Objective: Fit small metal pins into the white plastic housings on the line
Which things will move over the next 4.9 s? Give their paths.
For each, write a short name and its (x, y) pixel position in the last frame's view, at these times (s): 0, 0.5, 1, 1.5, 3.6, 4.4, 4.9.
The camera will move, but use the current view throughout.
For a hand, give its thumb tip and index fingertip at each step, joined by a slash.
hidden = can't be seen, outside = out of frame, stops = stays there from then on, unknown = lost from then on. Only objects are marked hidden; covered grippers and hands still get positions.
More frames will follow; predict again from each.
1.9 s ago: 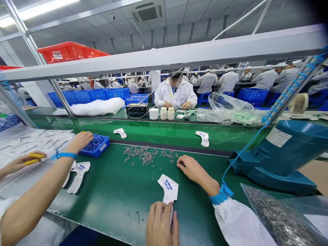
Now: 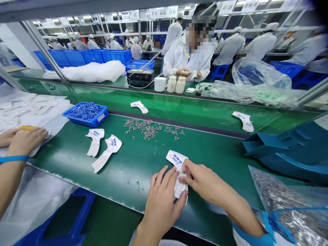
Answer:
white plastic housing: (179, 172) (180, 179) (176, 174) (178, 174) (215, 111) (291, 125) (291, 125)
white plastic housing: (108, 152) (108, 152) (108, 152) (108, 152) (109, 148) (169, 173) (178, 184)
left hand: (182, 192)/(182, 173) (182, 192)/(181, 174) (176, 187)/(182, 188) (181, 191)/(179, 173) (114, 160)/(111, 152) (165, 190)/(167, 186) (189, 153)/(189, 151)
right hand: (184, 175)/(185, 175) (165, 144)/(163, 145) (181, 183)/(184, 191) (186, 182)/(189, 188) (202, 113)/(201, 113) (186, 139)/(185, 139) (190, 150)/(188, 148)

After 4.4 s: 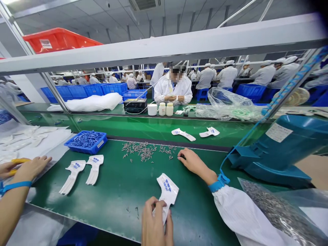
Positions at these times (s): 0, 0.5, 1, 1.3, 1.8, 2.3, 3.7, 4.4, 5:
white plastic housing: (167, 194) (177, 206) (177, 206) (177, 206) (177, 206) (177, 206) (178, 210) (177, 210) (173, 206)
left hand: (165, 212)/(166, 208) (181, 170)/(181, 169) (182, 166)/(184, 173) (179, 161)/(177, 171) (165, 171)/(165, 167) (176, 180)/(177, 180) (193, 235)/(182, 202) (189, 226)/(178, 201) (191, 233)/(179, 195)
right hand: (180, 158)/(179, 158) (182, 167)/(181, 166) (187, 166)/(183, 162) (188, 166)/(183, 165) (187, 167)/(183, 166) (177, 176)/(176, 176) (185, 211)/(184, 214) (159, 173)/(158, 176) (181, 200)/(178, 196)

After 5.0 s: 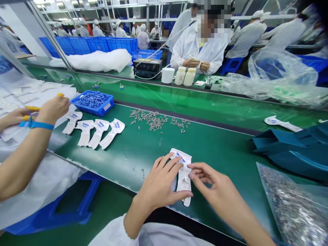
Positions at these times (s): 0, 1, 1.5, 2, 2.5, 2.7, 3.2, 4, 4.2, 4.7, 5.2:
white plastic housing: (183, 176) (186, 173) (189, 172) (185, 161) (224, 89) (286, 92) stops
white plastic housing: (113, 133) (113, 133) (113, 133) (113, 133) (114, 130) (126, 139) (181, 164) (183, 174) stops
small metal pin: hidden hidden hidden hidden hidden hidden hidden (188, 158) (190, 154) (186, 159) (187, 168)
left hand: (195, 199)/(187, 166) (198, 207)/(187, 166) (198, 205)/(187, 163) (195, 198)/(185, 158) (114, 140)/(115, 135) (126, 148)/(126, 146) (181, 177)/(182, 168) (183, 158)/(186, 159) (180, 157)/(183, 159) (182, 164)/(185, 160) (181, 175)/(185, 163)
right hand: (191, 172)/(186, 167) (190, 178)/(188, 172) (188, 178)/(186, 171) (182, 173)/(183, 169) (202, 109)/(199, 110) (185, 131)/(182, 129) (191, 137)/(187, 138) (189, 157)/(187, 156) (193, 154)/(190, 156) (188, 160)/(185, 160) (187, 167)/(187, 174)

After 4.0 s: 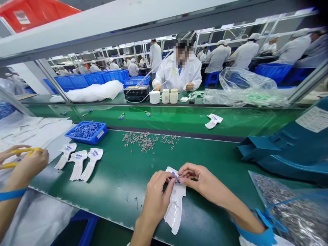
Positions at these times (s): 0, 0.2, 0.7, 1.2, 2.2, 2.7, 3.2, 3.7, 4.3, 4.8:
small metal pin: (177, 178) (179, 174) (176, 180) (177, 190) hidden hidden hidden hidden hidden hidden
small metal pin: hidden hidden hidden hidden hidden hidden (171, 186) (173, 192) (177, 202) (179, 207)
left hand: (173, 179)/(176, 179) (171, 178)/(174, 180) (173, 186)/(175, 182) (173, 199)/(175, 184) (182, 219)/(178, 193) (152, 171)/(156, 170) (167, 189)/(172, 186) (169, 195)/(172, 196) (175, 205)/(179, 205) (176, 210)/(181, 213)
right hand: (178, 178)/(177, 177) (182, 173)/(180, 176) (178, 180)/(175, 181) (175, 189)/(178, 197) (179, 199)/(180, 198) (180, 192)/(183, 194) (170, 184)/(168, 188) (173, 190)/(171, 192) (177, 201)/(178, 206) (178, 203)/(179, 210)

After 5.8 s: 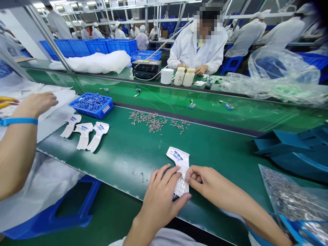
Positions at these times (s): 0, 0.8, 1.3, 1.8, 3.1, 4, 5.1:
white plastic housing: (181, 171) (182, 169) (196, 111) outside stops
white plastic housing: (98, 135) (98, 135) (98, 135) (109, 141) (186, 166) (185, 168) (187, 173)
left hand: (188, 196)/(184, 176) (184, 193)/(183, 175) (131, 153)/(129, 142) (117, 152)/(122, 149) (186, 178)/(188, 167) (188, 180)/(188, 169) (182, 160)/(183, 153)
right hand: (187, 178)/(188, 185) (182, 175)/(186, 174) (187, 120)/(188, 120) (192, 125)/(187, 125) (189, 170)/(189, 174) (186, 168)/(190, 170) (187, 142)/(188, 145)

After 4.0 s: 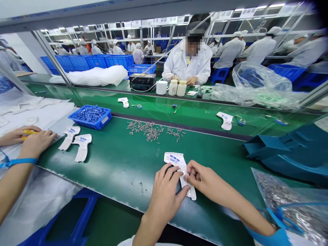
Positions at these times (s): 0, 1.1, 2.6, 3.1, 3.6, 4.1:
small metal pin: hidden (181, 152) (181, 163) (182, 160) (181, 164) (182, 163)
left hand: (187, 187)/(186, 175) (179, 167)/(180, 159) (178, 160)/(180, 174) (177, 158)/(182, 165) (181, 163)/(183, 166) (180, 163)/(185, 167)
right hand: (184, 175)/(188, 177) (183, 149)/(184, 152) (183, 161)/(183, 167) (185, 158)/(184, 164) (185, 161)/(183, 166) (189, 163)/(185, 165)

